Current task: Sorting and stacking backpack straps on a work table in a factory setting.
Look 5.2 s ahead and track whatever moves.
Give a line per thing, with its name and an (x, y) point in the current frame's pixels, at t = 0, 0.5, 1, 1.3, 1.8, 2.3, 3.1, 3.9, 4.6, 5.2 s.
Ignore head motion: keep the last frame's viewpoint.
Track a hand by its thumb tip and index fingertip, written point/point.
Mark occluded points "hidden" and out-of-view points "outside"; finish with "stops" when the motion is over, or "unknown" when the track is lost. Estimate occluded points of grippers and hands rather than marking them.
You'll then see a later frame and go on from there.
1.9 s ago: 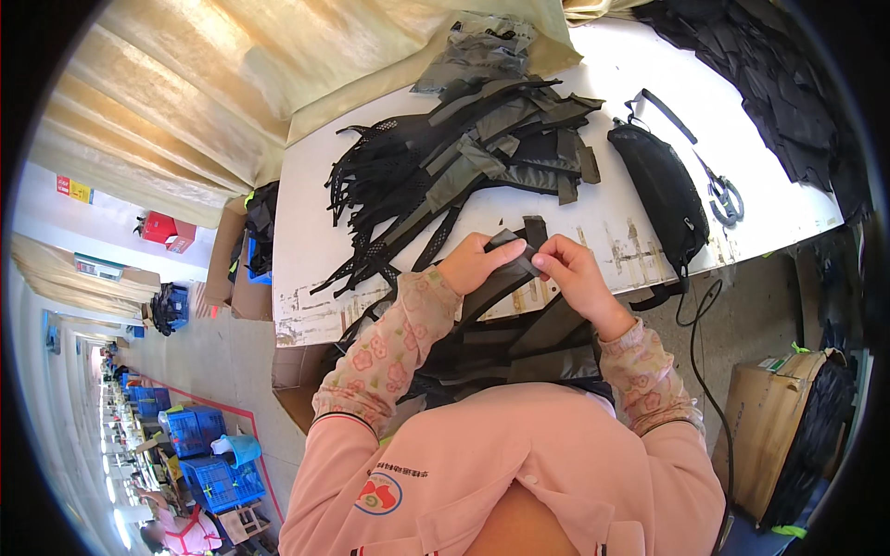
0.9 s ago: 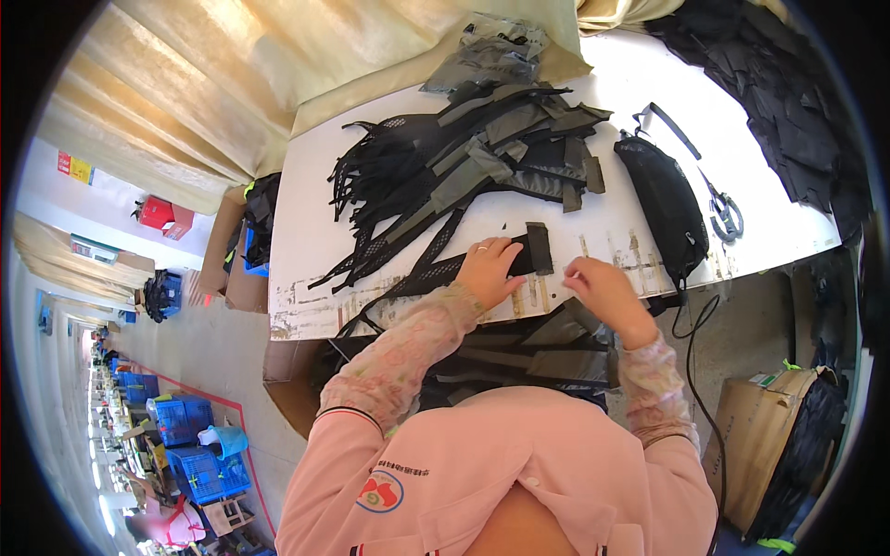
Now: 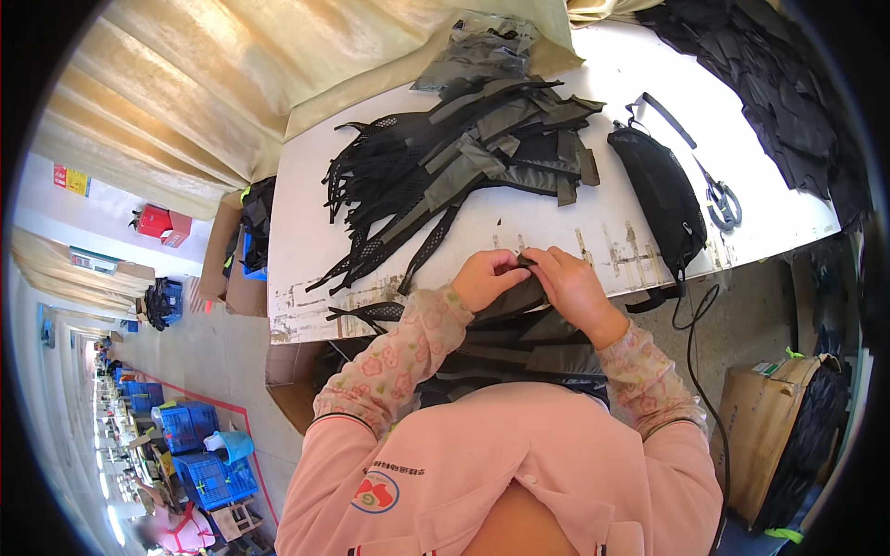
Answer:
black and olive backpack strap: (501, 304) (526, 324) (504, 316) (492, 306) (483, 303) (511, 351) (512, 352) hidden hidden hidden
black and olive backpack strap: hidden hidden hidden hidden hidden hidden (455, 149) (509, 309) (508, 315) (500, 329)
left hand: (525, 278)/(517, 278) (539, 318)/(530, 309) (523, 289)/(527, 280) (505, 274)/(520, 266) (516, 274)/(512, 276) (466, 384)/(458, 359) (466, 187)/(451, 171) (532, 286)/(523, 282) (523, 286)/(529, 277) (529, 306)/(535, 290)
right hand: (538, 274)/(536, 258) (541, 275)/(546, 275) (553, 279)/(546, 283) (540, 306)/(529, 298) (558, 263)/(555, 259) (579, 357)/(591, 354) (563, 293)/(572, 285) (547, 273)/(542, 269) (553, 279)/(541, 278) (560, 291)/(561, 288)

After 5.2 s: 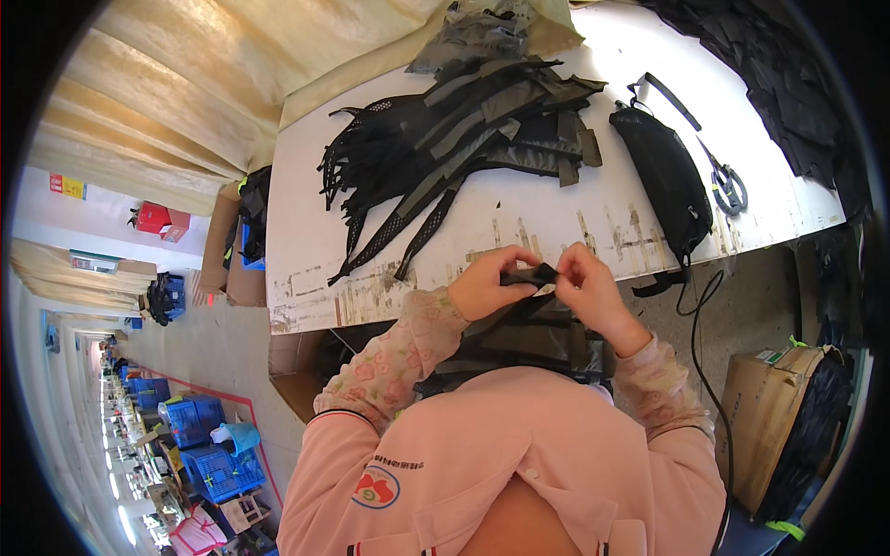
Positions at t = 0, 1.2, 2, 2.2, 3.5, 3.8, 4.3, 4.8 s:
black and olive backpack strap: (501, 314) (521, 337) hidden hidden hidden hidden hidden hidden
black and olive backpack strap: hidden (465, 131) (503, 279) (520, 285) (514, 292) (510, 286) (508, 301) (542, 313)
left hand: (530, 291)/(535, 274) (454, 154)/(442, 137) (500, 272)/(497, 254) (534, 253)/(533, 244) (535, 262)/(541, 255) (527, 252)/(536, 243) (549, 262)/(546, 267) (530, 331)/(543, 295)
right hand: (561, 275)/(563, 272) (552, 288)/(561, 279) (540, 244)/(548, 223) (558, 249)/(571, 223) (567, 267)/(554, 267) (561, 272)/(556, 275) (563, 267)/(561, 255) (609, 300)/(609, 291)

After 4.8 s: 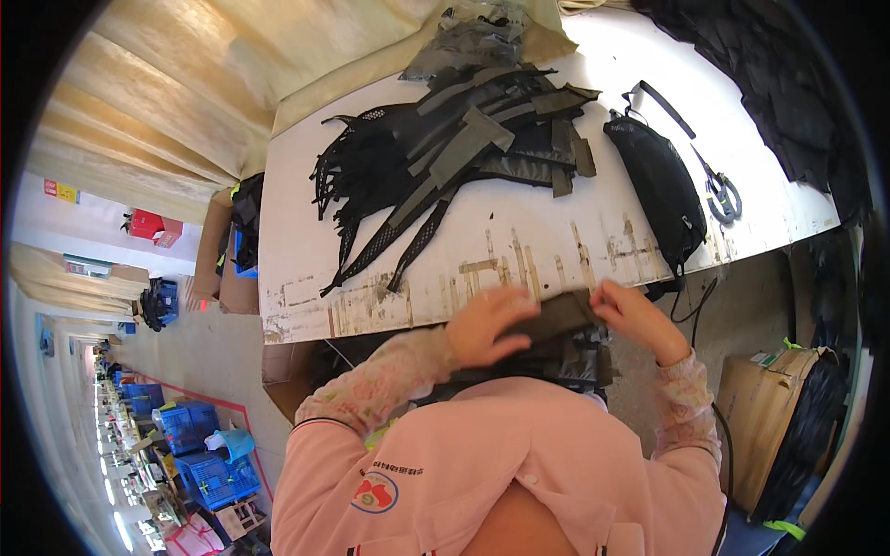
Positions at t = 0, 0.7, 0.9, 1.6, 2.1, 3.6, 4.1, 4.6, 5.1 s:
black and olive backpack strap: (535, 325) (507, 345) hidden hidden hidden hidden hidden hidden hidden
black and olive backpack strap: (439, 171) (438, 200) (436, 260) (470, 296) (475, 287) (518, 333) (513, 345) stops
black and olive backpack strap: hidden hidden hidden hidden hidden hidden (457, 140) (519, 219) (496, 254)
left hand: (523, 343)/(536, 307) (493, 312)/(490, 280) (483, 255)/(474, 223) (534, 276)/(524, 268) (526, 293)/(516, 284) (528, 343)/(526, 315) (460, 168)/(442, 155) (431, 290)/(428, 279) (487, 250)/(475, 224)
right hand: (603, 311)/(603, 303) (497, 170)/(505, 163) (525, 252)/(529, 243) (546, 265)/(544, 253) (551, 256)/(551, 266) (592, 318)/(594, 303) (552, 283)/(559, 266) (583, 216)/(582, 210) (545, 218)/(552, 198)

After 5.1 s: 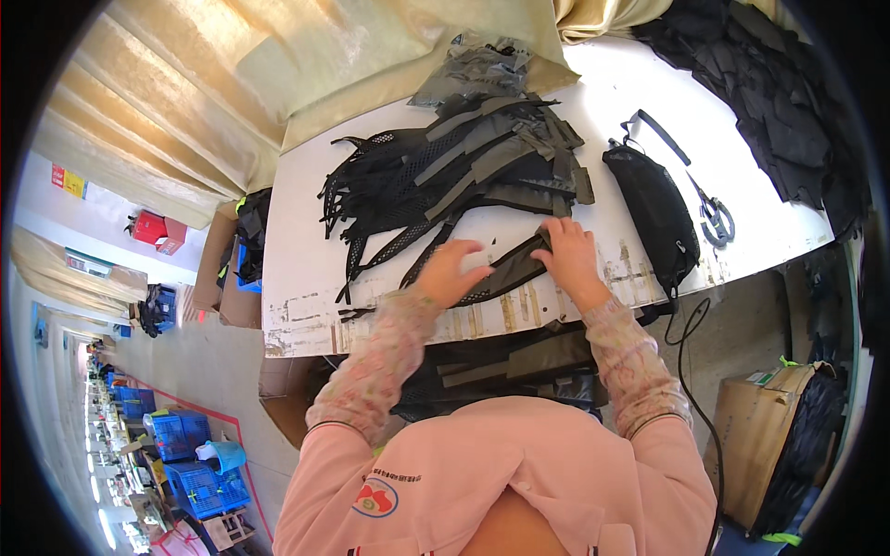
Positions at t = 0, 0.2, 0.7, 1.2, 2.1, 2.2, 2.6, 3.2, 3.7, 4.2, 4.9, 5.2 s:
black and olive backpack strap: (498, 278) (496, 286) (502, 308) (515, 329) (501, 324) (501, 325) (505, 331) (521, 371) (517, 359) hidden hidden hidden
black and olive backpack strap: hidden hidden hidden hidden hidden hidden hidden (472, 179) (516, 257) (511, 309) (513, 324) (505, 317)
left hand: (489, 274)/(479, 249) (539, 267)/(528, 251) (541, 292)/(535, 283) (544, 300)/(539, 291) (532, 294)/(542, 283) (535, 295)/(536, 283) (541, 285)/(541, 293) (473, 216)/(462, 194) (494, 290)/(494, 255) (531, 283)/(528, 271) (544, 311)/(535, 302) (542, 316)/(535, 307)
right hand: (546, 244)/(553, 225) (554, 250)/(552, 238) (554, 267)/(560, 266) (548, 277)/(549, 288) (557, 295)/(559, 291) (565, 283)/(568, 277) (560, 295)/(558, 278) (596, 363)/(599, 351) (602, 241)/(583, 241) (548, 284)/(560, 266) (557, 278)/(565, 279) (557, 285)/(558, 298)

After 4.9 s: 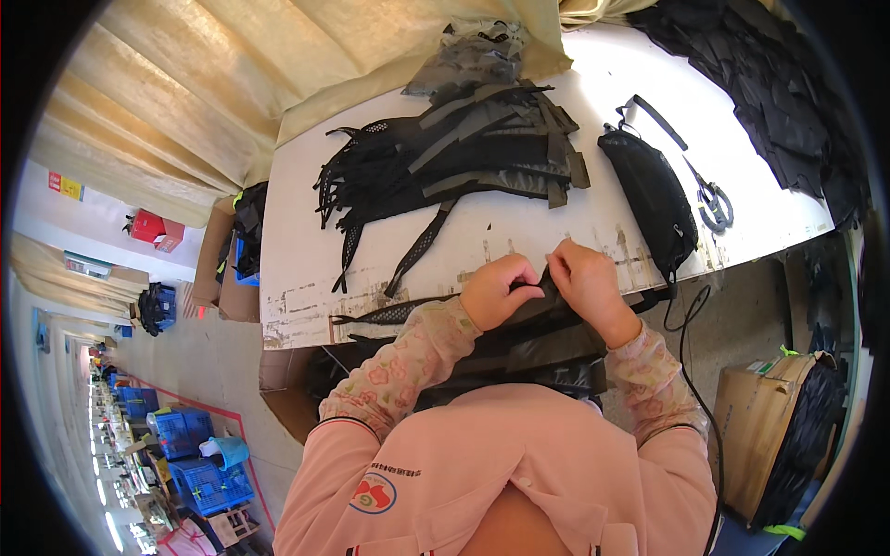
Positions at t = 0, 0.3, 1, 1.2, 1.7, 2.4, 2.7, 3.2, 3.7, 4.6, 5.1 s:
black and olive backpack strap: (508, 309) (500, 301) (490, 306) (490, 313) (496, 319) (503, 346) (503, 346) (503, 346) (503, 346) hidden hidden
black and olive backpack strap: hidden hidden hidden hidden hidden hidden hidden (442, 172) (453, 164) (518, 300) (518, 315)
pile of backpack straps: (445, 153) (445, 153) (445, 153) (445, 153) (445, 153) (445, 153) (442, 153) (436, 197) stops
left hand: (539, 295)/(530, 285) (537, 299)/(530, 291) (520, 275)/(535, 267) (528, 286)/(530, 273) (539, 279)/(536, 288) (477, 198)/(469, 170) (465, 182)/(446, 144) (449, 230)/(436, 192) (459, 180)/(448, 169) (535, 273)/(529, 269) (540, 298)/(529, 291)
right hand: (552, 261)/(559, 262) (552, 268)/(553, 282) (552, 286)/(553, 285) (562, 275)/(565, 270) (561, 289)/(562, 277) (577, 335)/(579, 326) (565, 307)/(568, 293) (546, 258)/(548, 243) (521, 273)/(518, 233) (551, 281)/(565, 251) (550, 286)/(546, 272)

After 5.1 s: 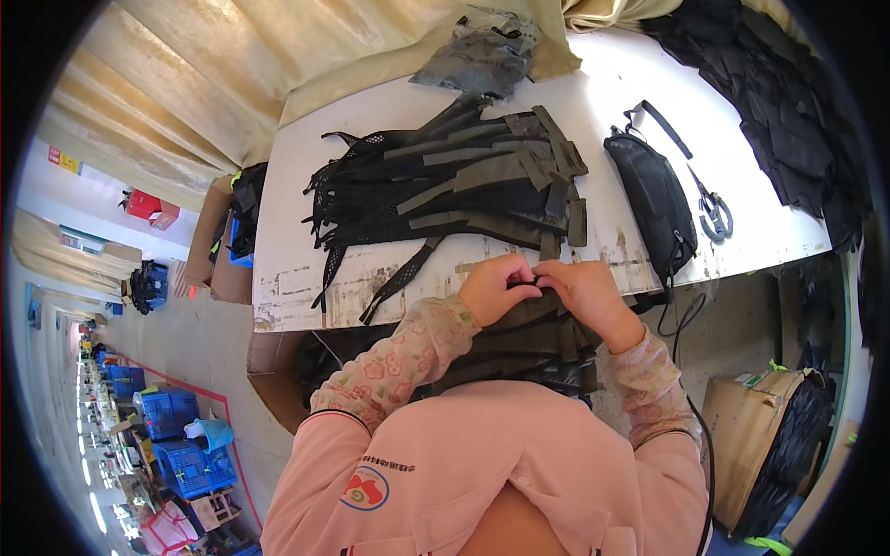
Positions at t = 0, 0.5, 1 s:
left hand: (537, 293)/(527, 285) (538, 311)/(528, 301) (523, 279)/(533, 273)
right hand: (548, 282)/(546, 267) (559, 278)/(557, 288) (553, 311)/(537, 303)

